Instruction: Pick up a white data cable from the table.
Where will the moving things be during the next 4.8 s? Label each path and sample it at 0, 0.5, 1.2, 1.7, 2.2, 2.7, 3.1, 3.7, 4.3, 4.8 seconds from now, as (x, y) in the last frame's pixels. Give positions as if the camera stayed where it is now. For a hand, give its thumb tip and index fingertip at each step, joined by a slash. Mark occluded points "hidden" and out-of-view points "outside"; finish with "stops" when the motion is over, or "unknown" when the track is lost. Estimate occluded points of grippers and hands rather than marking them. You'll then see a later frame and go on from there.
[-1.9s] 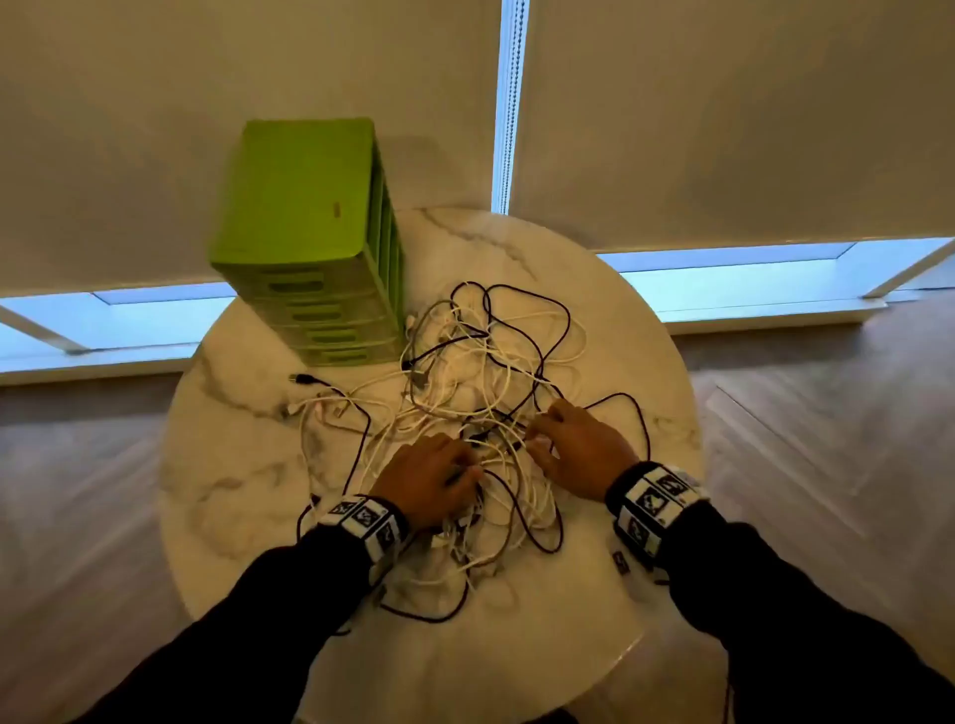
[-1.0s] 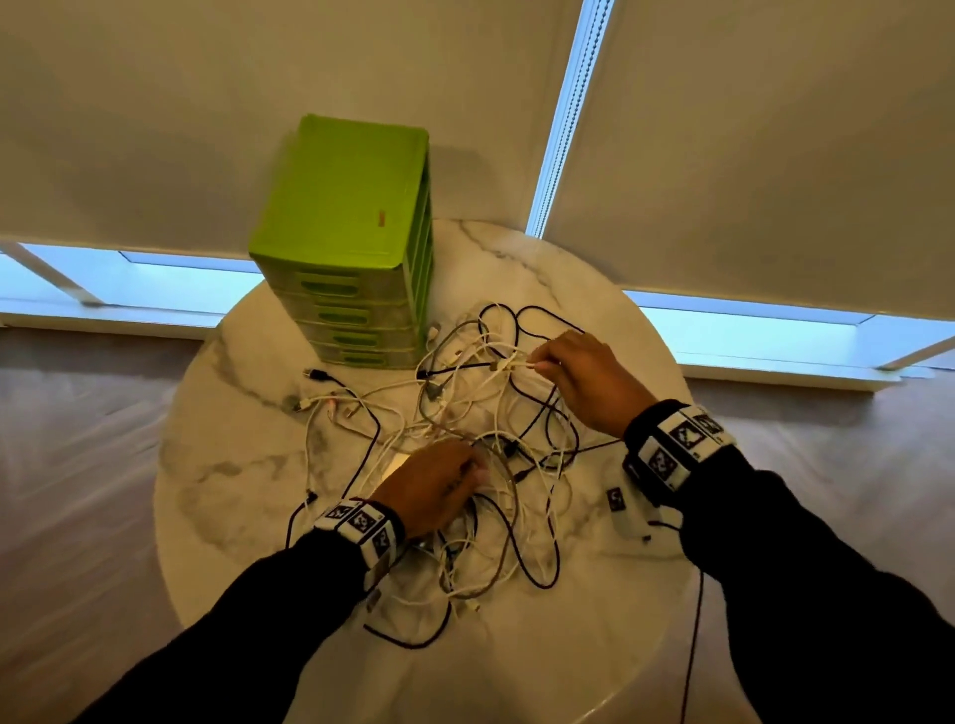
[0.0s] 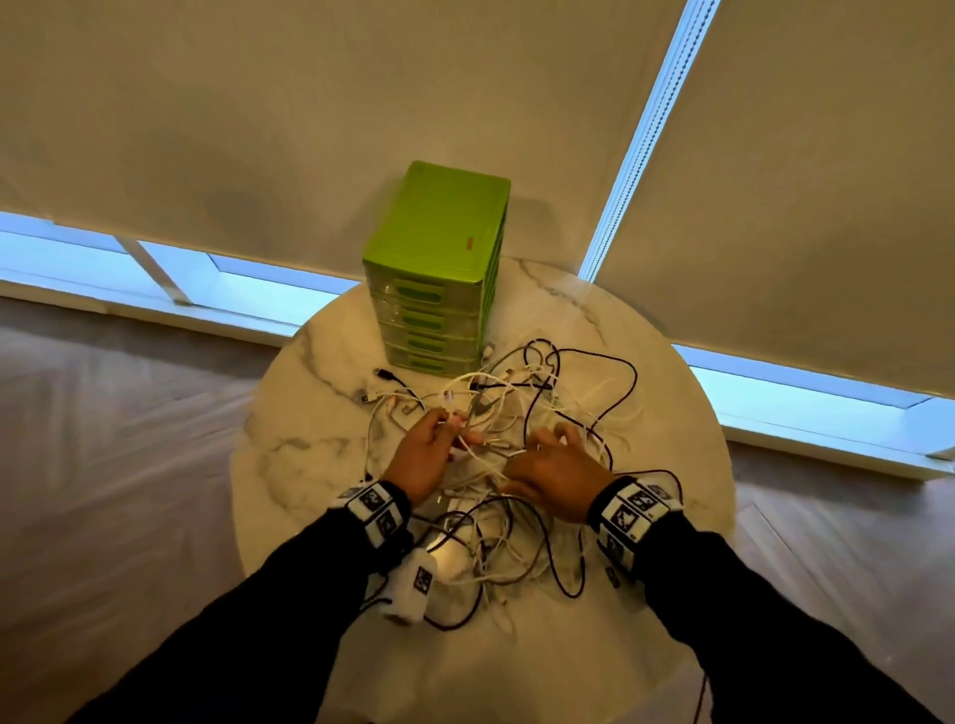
white data cable: (472, 451) (481, 454) (447, 419) (459, 420) (461, 366) (449, 408) (385, 359) (460, 419) (401, 386) (615, 469)
left hand: (455, 418)/(467, 429) (478, 459)/(500, 479) (431, 395)/(460, 438) (393, 363)/(408, 394) (420, 375)/(447, 388) (418, 351)/(440, 378) (250, 295)/(284, 303) (458, 381)/(473, 403) (418, 363)/(407, 383) (600, 368)/(622, 393)
right hand: (502, 486)/(513, 483) (512, 489)/(518, 487) (474, 423)/(491, 436) (512, 436)/(522, 442) (490, 375)/(500, 398) (483, 449)/(499, 464) (522, 403)/(546, 433) (458, 444)/(479, 459) (470, 417)/(484, 396) (729, 533)/(731, 547)

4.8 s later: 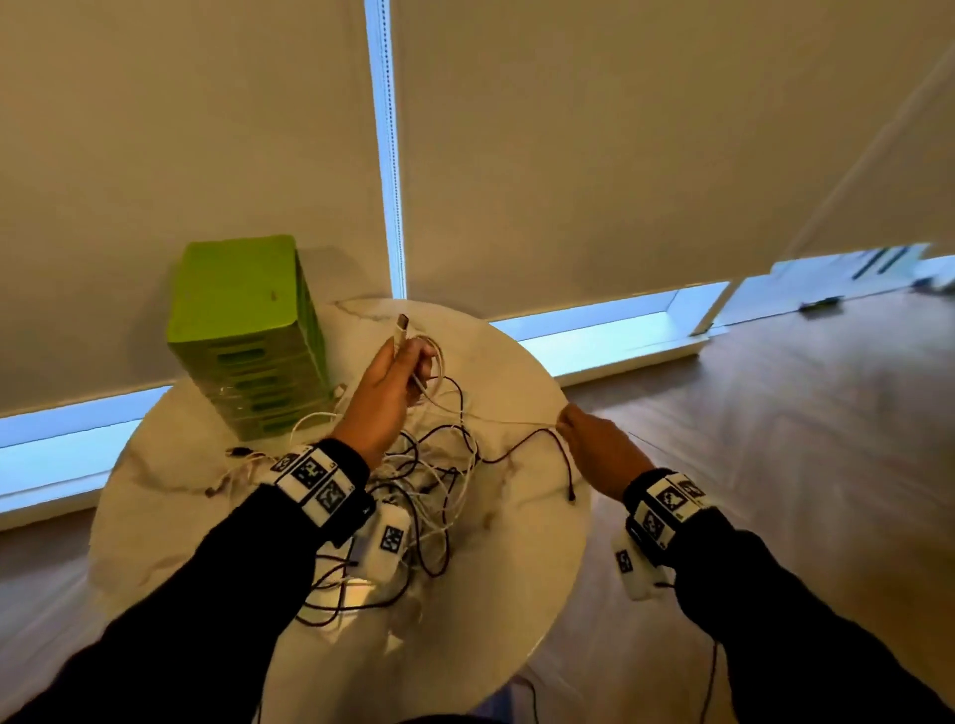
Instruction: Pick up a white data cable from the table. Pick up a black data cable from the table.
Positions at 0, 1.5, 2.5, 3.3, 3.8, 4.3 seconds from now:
white data cable: (463, 413) (463, 411) (355, 431) (353, 465) (378, 453) (380, 469)
white data cable: hidden hidden hidden (389, 417) (375, 350) (362, 411)
left hand: (412, 340)/(435, 351) (380, 343)/(409, 373) (343, 381)/(361, 409) (331, 403)/(349, 429) (336, 392)/(355, 415) (340, 399)/(367, 424)
right hand: (560, 424)/(566, 433) (569, 401)/(568, 418) (394, 478)/(389, 475) (399, 428)/(399, 425) (401, 320)/(388, 317) (372, 440)/(361, 432)

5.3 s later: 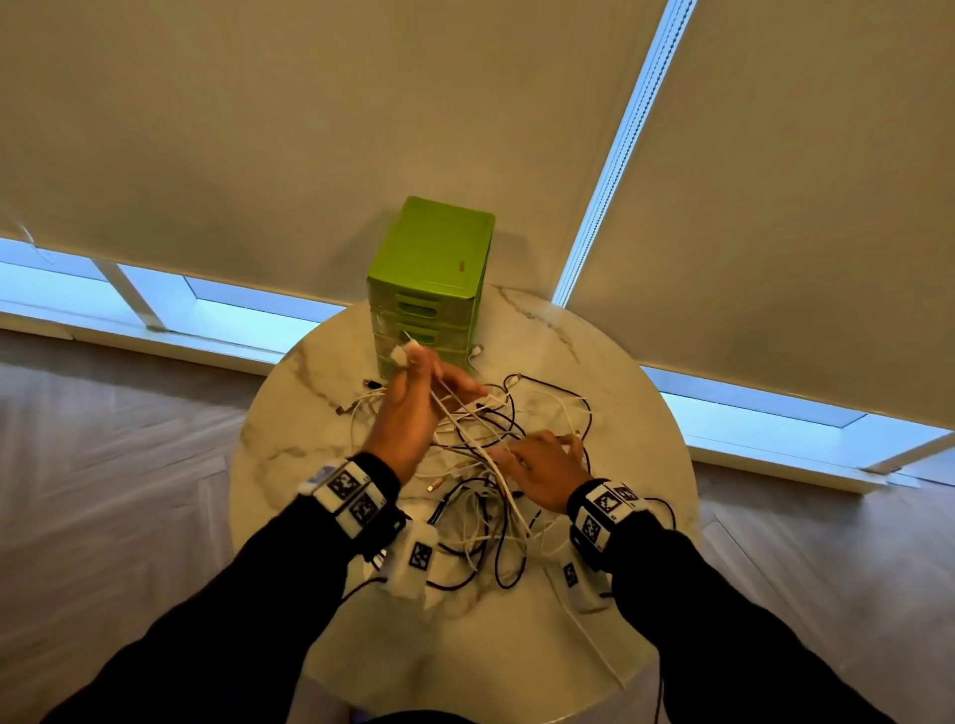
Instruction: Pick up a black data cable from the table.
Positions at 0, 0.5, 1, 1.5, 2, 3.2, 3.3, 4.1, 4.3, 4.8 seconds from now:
white data cable: (475, 451) (416, 476) (414, 430) (413, 492) (400, 411) (640, 501) (629, 497) (558, 486) (550, 484) (547, 489)
white data cable: (466, 411) (460, 387) (426, 372) (455, 364) (450, 383) (694, 476) (759, 440) (639, 472) (587, 516) hidden
left hand: (417, 347)/(461, 379) (428, 365)/(453, 416) (371, 308)/(390, 349) (440, 374)/(466, 404) (378, 288)/(408, 323) (701, 419)/(721, 452) (685, 410)/(703, 442) (602, 403)/(627, 445) (586, 393)/(596, 440) (570, 374)/(580, 417)
right hand: (494, 451)/(504, 476) (487, 400)/(486, 430) (498, 452)/(503, 483) (486, 388)/(486, 413) (520, 453)/(534, 476) (663, 528)/(661, 545) (710, 533)/(706, 554) (674, 499)/(664, 521) (634, 590)/(645, 587) (517, 496)/(506, 520)

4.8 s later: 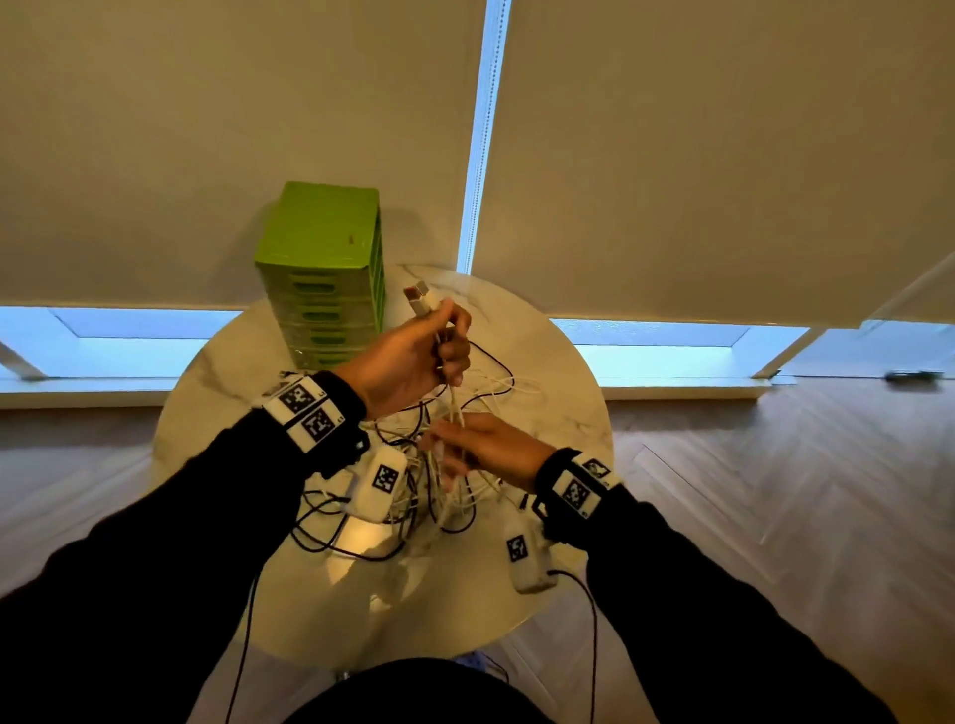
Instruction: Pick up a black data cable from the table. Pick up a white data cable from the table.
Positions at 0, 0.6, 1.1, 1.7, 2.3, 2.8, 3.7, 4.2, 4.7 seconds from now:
white data cable: (452, 411) (386, 410) (393, 415) (382, 418) (381, 429) (390, 439) (345, 444) (270, 435) (345, 433)
white data cable: hidden hidden hidden (400, 357) (397, 366) (441, 287) (357, 423) (327, 376) (346, 377)
left hand: (450, 303)/(463, 337) (326, 265)/(354, 278) (326, 309)/(340, 331) (356, 341)/(363, 362) (361, 357)/(360, 381) (350, 361)/(388, 373) (296, 377)/(347, 403) (193, 325)/(216, 367) (318, 330)/(340, 360)
right hand: (430, 426)/(425, 451) (395, 512)/(407, 480) (433, 439)/(448, 460) (407, 361)/(414, 362) (401, 373)/(412, 371) (452, 228)/(452, 231) (374, 438)/(392, 465) (399, 358)/(408, 370) (342, 401)/(353, 413)

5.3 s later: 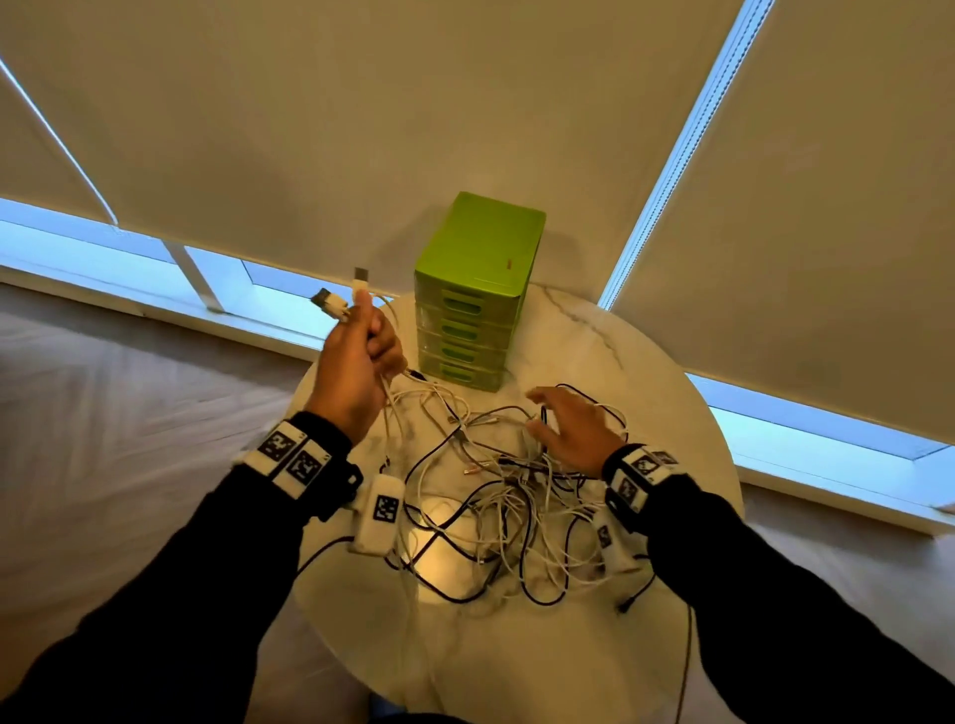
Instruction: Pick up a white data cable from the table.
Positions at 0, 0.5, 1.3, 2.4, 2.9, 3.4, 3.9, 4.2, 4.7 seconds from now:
white data cable: (389, 415) (360, 412) (499, 459) (475, 472) (554, 541) (623, 560) (617, 536) (569, 508) (544, 479)
white data cable: (440, 391) (447, 403) (559, 408) (522, 432) (671, 540) (733, 582) (657, 541) (686, 513) hidden
left hand: (358, 291)/(369, 331) (344, 276)/(355, 321) (544, 344)/(547, 374) (514, 384)/(516, 403) (647, 469)/(629, 476) (699, 477)/(698, 502) (678, 463)/(693, 499) (624, 415)/(634, 452) (589, 403)/(617, 425)
right hand: (525, 423)/(526, 402) (528, 459)/(543, 492) (552, 441)/(571, 480) (545, 421)/(542, 433) (701, 620)/(707, 614) (755, 593)/(731, 642) (632, 548)/(638, 511) (718, 545)/(691, 558) (508, 505)/(496, 490)

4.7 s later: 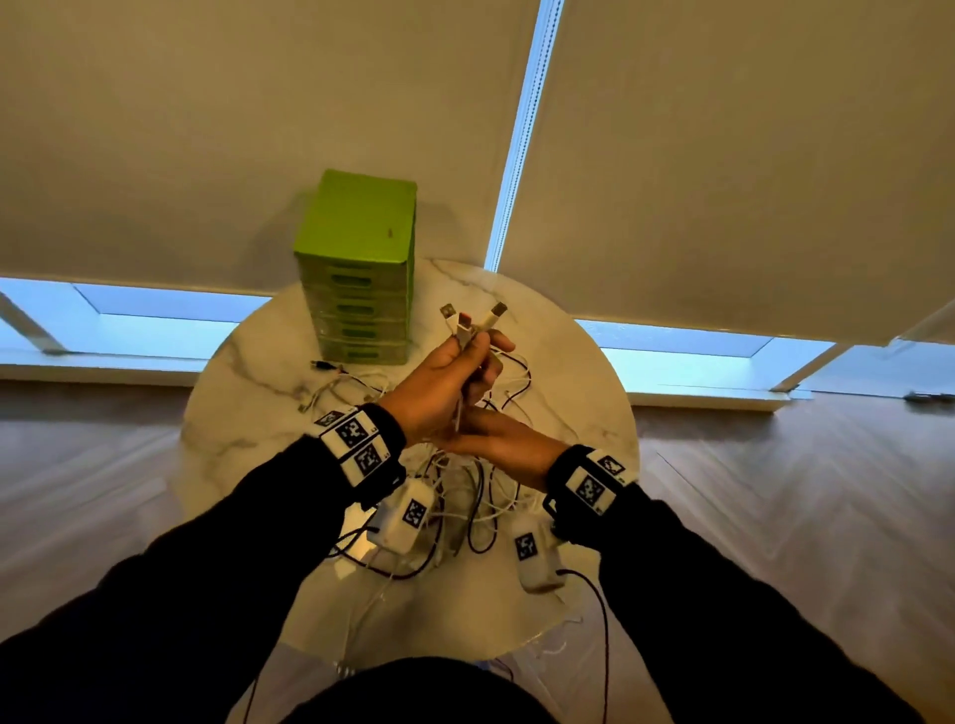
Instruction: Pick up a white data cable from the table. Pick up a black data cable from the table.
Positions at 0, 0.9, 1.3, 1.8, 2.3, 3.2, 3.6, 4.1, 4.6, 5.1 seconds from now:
white data cable: (458, 413) (373, 428) (324, 428) (310, 449) (311, 455) (363, 445) (371, 465) (369, 453) (321, 427) (309, 449)
pale pink data cable: hidden hidden (374, 416) (337, 397) (349, 360) (350, 375) (367, 397) (366, 410) (340, 408) (339, 363)
left hand: (482, 335)/(510, 349) (348, 333)/(341, 364) (300, 336)/(286, 360) (292, 369)/(280, 393) (296, 378)/(284, 400) (345, 366)/(350, 383) (363, 378)/(376, 389) (348, 364)/(371, 389) (269, 316)/(292, 349) (280, 346)/(286, 374)
right hand: (432, 445)/(419, 438) (393, 411)/(393, 424) (422, 431)/(435, 442) (351, 420)/(358, 417) (353, 375)/(357, 375) (370, 378)/(353, 379) (378, 406)/(369, 420) (377, 411)/(370, 429) (388, 425)/(391, 456) (377, 367)/(381, 385)

